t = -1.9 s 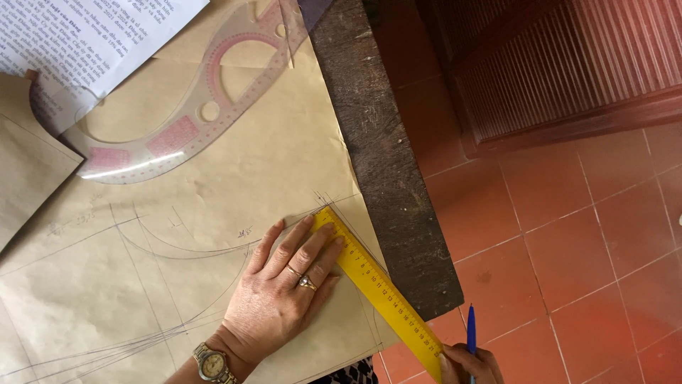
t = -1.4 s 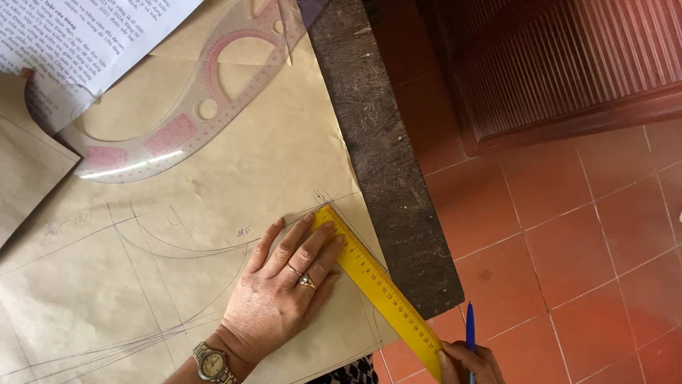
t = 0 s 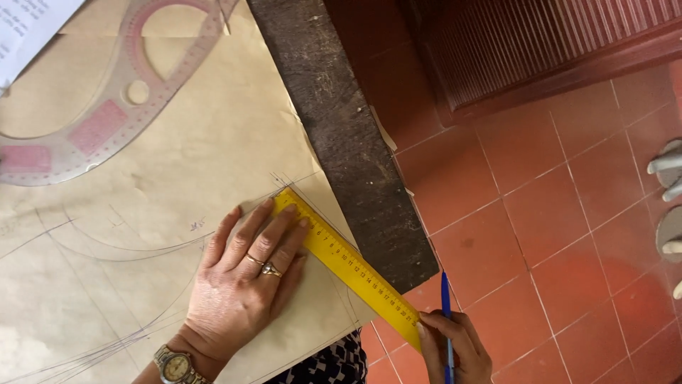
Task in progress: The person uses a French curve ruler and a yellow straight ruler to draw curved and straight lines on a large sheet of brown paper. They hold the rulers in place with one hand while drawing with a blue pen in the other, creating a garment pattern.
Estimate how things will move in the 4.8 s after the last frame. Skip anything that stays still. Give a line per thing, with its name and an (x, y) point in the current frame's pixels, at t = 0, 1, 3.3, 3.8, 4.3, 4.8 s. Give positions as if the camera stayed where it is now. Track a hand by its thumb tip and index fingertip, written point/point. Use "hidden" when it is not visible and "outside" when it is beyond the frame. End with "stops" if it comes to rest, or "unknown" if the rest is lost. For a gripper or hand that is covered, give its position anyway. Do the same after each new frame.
yellow straight ruler: (382, 299) (380, 296) hidden hidden hidden (66, 332)
blue pen: (448, 329) (447, 327) hidden hidden hidden outside
brown paper pattern piece marked size L: hidden hidden outside outside (12, 134) (12, 134)
left hand: (303, 253)/(304, 222) (302, 252)/(304, 219) outside (95, 189)/(82, 141) (28, 347)/outside outside

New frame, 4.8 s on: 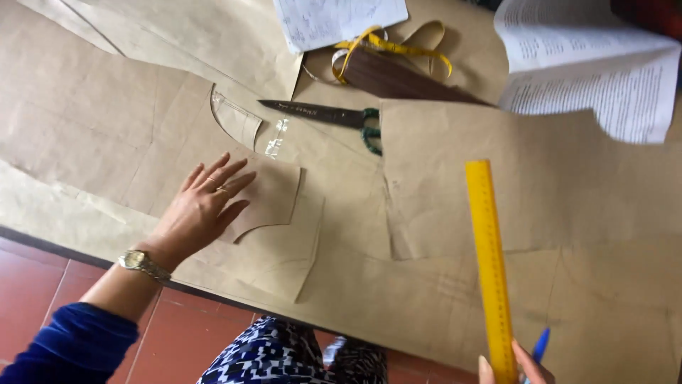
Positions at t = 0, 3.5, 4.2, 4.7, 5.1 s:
yellow straight ruler: (491, 277) (293, 261) stops
left hand: (247, 203)/(255, 174) (283, 215)/(309, 206) stops

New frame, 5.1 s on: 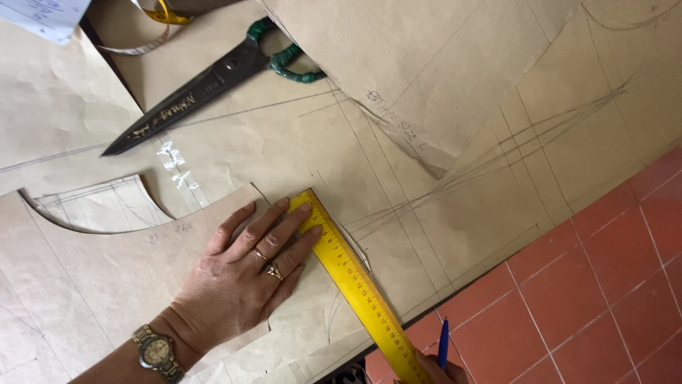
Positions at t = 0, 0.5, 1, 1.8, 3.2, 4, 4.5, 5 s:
yellow straight ruler: (369, 307) (373, 308) (380, 307) (374, 305) (373, 301) (365, 285) stops
blue pen: hidden (441, 354) (466, 347) (429, 318) (433, 319) (420, 307) stops

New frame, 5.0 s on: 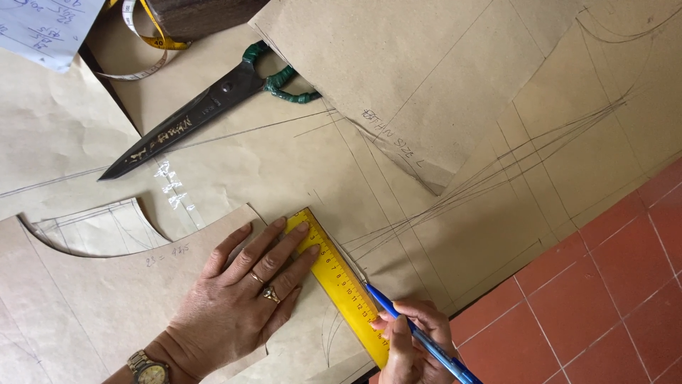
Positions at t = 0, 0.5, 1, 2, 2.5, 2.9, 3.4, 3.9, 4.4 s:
blue pen: (422, 336) (424, 341) (432, 351) stops

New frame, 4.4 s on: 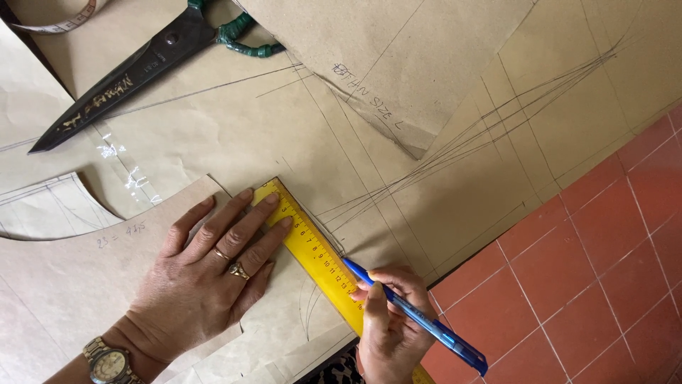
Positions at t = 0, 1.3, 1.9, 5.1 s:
yellow straight ruler: (345, 293) (420, 261) (387, 159) (393, 126)
blue pen: (415, 315) (488, 374) (460, 192) outside
left hand: (272, 265)/(288, 218) (253, 298)/(265, 256) outside/(214, 375) unknown
right hand: (374, 285)/(374, 277) (453, 348)/(478, 329) (424, 188)/(427, 162) outside

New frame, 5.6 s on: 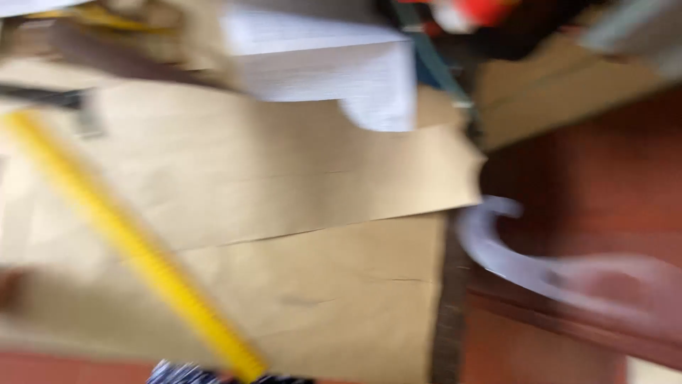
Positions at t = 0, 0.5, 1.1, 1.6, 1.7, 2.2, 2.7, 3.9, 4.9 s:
blue pen: hidden hidden hidden (55, 308) (58, 306) (102, 290) (123, 288) (127, 293) (131, 294)
clear pink French curve ruler: (404, 266) (327, 339) outside outside (4, 336) (34, 314) (42, 303) stops
left hand: (11, 252)/(8, 262) outside outside outside outside outside outside outside outside

